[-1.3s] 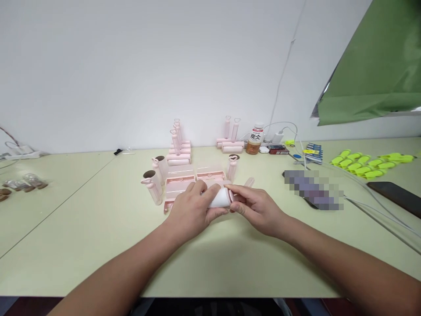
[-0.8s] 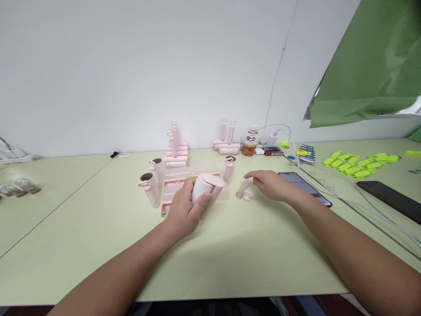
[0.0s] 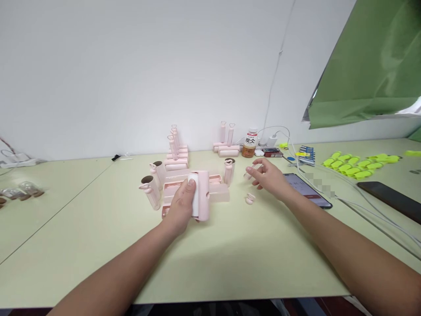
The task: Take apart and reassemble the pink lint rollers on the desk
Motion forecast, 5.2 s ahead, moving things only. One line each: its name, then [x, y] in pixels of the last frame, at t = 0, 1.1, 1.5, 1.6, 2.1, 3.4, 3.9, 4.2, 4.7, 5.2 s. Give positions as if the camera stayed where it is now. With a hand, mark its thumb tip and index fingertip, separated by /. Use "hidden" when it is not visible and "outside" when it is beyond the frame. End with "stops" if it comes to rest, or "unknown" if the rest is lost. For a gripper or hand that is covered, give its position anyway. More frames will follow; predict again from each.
pink lint roller head with white roll: [199, 196] [197, 191] [198, 192] [198, 192] [200, 197] [201, 193] [193, 190] [191, 187] [193, 190] [198, 194]
clear pink roller handle tube: [251, 174] [229, 192] [228, 193] [228, 193] [231, 202] [229, 199] [224, 188] [221, 184] [225, 190] [230, 198]
pink end cap with loop: [250, 199] hidden hidden hidden hidden hidden [248, 196] [248, 183] [248, 188] [257, 201]
left hand: [194, 179]/[198, 192] [198, 183]/[200, 187] [200, 185]/[200, 186] [201, 185]/[200, 186] [205, 190]/[203, 189] [208, 190]/[203, 185] [199, 183]/[195, 183] [195, 179]/[193, 182] [199, 183]/[196, 183] [204, 187]/[201, 188]
right hand: [246, 168]/[251, 167] [240, 201]/[230, 192] [239, 201]/[228, 192] [239, 202]/[228, 194] [237, 209]/[226, 201] [237, 215]/[228, 193] [245, 203]/[250, 203] [244, 181]/[248, 185] [247, 185]/[252, 189] [261, 183]/[238, 202]

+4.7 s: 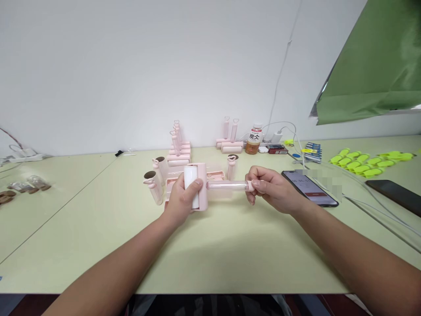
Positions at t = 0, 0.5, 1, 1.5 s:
clear pink roller handle tube: [228, 186] [233, 194] [231, 191] [231, 191]
pink end cap with loop: [252, 185] [261, 198] [257, 195] [256, 195]
right hand: [251, 182]/[255, 186] [265, 180]/[241, 198] [253, 180]/[251, 200] [248, 179]/[254, 197]

